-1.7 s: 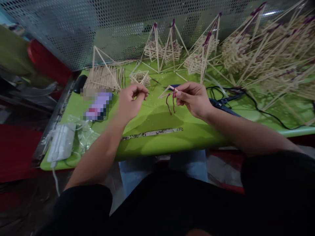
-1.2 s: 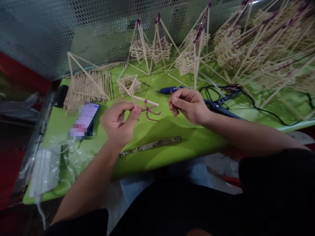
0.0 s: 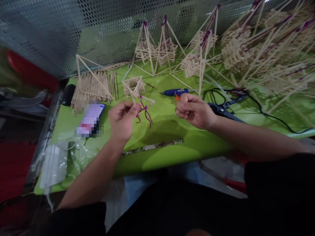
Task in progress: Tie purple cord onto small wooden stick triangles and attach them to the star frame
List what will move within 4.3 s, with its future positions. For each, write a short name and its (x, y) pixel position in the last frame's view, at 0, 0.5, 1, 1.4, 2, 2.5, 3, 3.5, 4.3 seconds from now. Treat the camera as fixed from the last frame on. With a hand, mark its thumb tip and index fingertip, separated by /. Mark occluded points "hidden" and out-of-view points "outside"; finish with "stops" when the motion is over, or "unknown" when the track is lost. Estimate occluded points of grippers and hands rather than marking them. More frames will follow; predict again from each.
small wooden stick triangle with purple cord: (143, 104) (159, 127) (163, 123) (162, 121) (159, 116) (154, 109) (151, 104) stops
left hand: (140, 105)/(139, 106) (160, 127)/(159, 117) (160, 125)/(158, 113) (160, 123)/(158, 113) (158, 120)/(154, 112) (153, 110)/(148, 106) (147, 104)/(144, 103) (144, 100)/(143, 99) (154, 100)/(146, 108)
right hand: (179, 105)/(190, 108) (168, 115)/(171, 117) (160, 105)/(167, 105) (160, 114)/(165, 111) (160, 120)/(166, 113) (158, 122)/(166, 111) (158, 110)/(164, 111) (156, 108)/(159, 97) (155, 102)/(158, 95)

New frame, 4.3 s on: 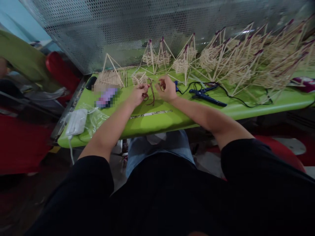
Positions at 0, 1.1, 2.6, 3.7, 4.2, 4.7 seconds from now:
small wooden stick triangle with purple cord: (150, 85) (151, 91) (152, 94) (153, 93) (154, 94) (151, 93)
left hand: (153, 81)/(147, 88) (154, 90)/(152, 89) (152, 90)/(152, 91) (151, 92)/(149, 89) (152, 90)/(152, 88) (150, 87)/(150, 89)
right hand: (153, 84)/(156, 81) (153, 85)/(152, 86) (150, 88)/(153, 89) (149, 88)/(153, 92) (149, 87)/(154, 91) (151, 92)/(152, 89)

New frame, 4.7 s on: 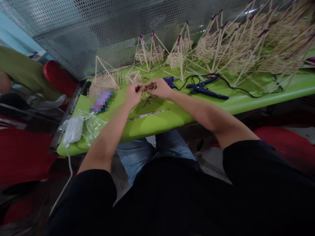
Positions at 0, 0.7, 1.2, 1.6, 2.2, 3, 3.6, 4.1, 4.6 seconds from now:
right hand: (145, 92)/(146, 88) (149, 89)/(147, 89) (148, 89)/(145, 90) (149, 89)/(148, 90) (147, 89)/(147, 88) (147, 88)/(151, 89) (151, 86)/(154, 87) (146, 87)/(152, 89) (146, 88)/(147, 87)

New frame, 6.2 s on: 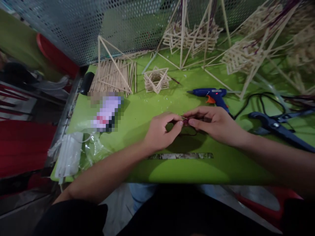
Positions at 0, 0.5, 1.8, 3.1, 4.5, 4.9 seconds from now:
small wooden stick triangle with purple cord: (185, 121) (186, 118) (188, 114) (186, 120) stops
left hand: (182, 121)/(184, 124) (181, 124)/(184, 126) (191, 135)/(192, 134) (198, 140)/(189, 136) (192, 136)/(190, 131) (192, 137)/(191, 134)
right hand: (185, 122)/(181, 118) (189, 124)/(183, 116) (197, 124)/(191, 128) (197, 126)/(195, 130) (197, 130)/(198, 135) (193, 130)/(194, 136)

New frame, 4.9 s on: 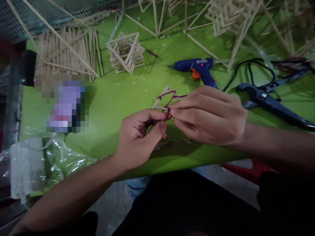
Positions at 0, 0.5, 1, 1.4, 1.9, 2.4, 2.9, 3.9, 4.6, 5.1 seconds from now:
left hand: (172, 124)/(171, 121) (160, 122)/(169, 115) (170, 124)/(168, 121) (175, 122)/(169, 124) (174, 116)/(164, 128) (180, 129)/(167, 133) (180, 127)/(168, 130) (162, 117)/(162, 121) (160, 117)/(159, 121) (163, 131)/(166, 131)
right hand: (173, 116)/(175, 123) (174, 113)/(172, 121) (174, 114)/(174, 119) (176, 121)/(175, 121) (173, 122)/(174, 123) (179, 123)/(174, 123) (178, 120)/(174, 122) (172, 131)/(173, 131) (170, 132)/(174, 132) (175, 122)/(173, 123)

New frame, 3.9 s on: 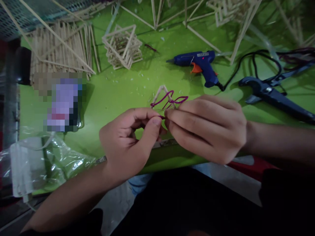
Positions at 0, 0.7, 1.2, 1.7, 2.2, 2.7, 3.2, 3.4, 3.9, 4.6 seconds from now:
small wooden stick triangle with purple cord: (162, 100) (162, 102) (166, 97) (165, 97) (156, 95) (156, 92) (144, 83) (140, 83) (135, 78) (125, 71)
left hand: (160, 114)/(161, 118) (159, 114)/(158, 118) (162, 128)/(165, 129) (158, 108)/(160, 112) (161, 110)/(155, 113) (162, 110)/(156, 111) (145, 99)/(143, 109) (143, 98)/(141, 106) (140, 96)/(141, 101) (131, 85)/(132, 96)
right hand: (172, 128)/(173, 128) (169, 129)/(173, 129) (174, 119)/(172, 120) (178, 125)/(174, 123) (172, 120)/(177, 116) (159, 126)/(167, 129) (159, 139)/(162, 138) (162, 128)/(171, 118) (189, 79)/(214, 74) (203, 60)/(204, 69)

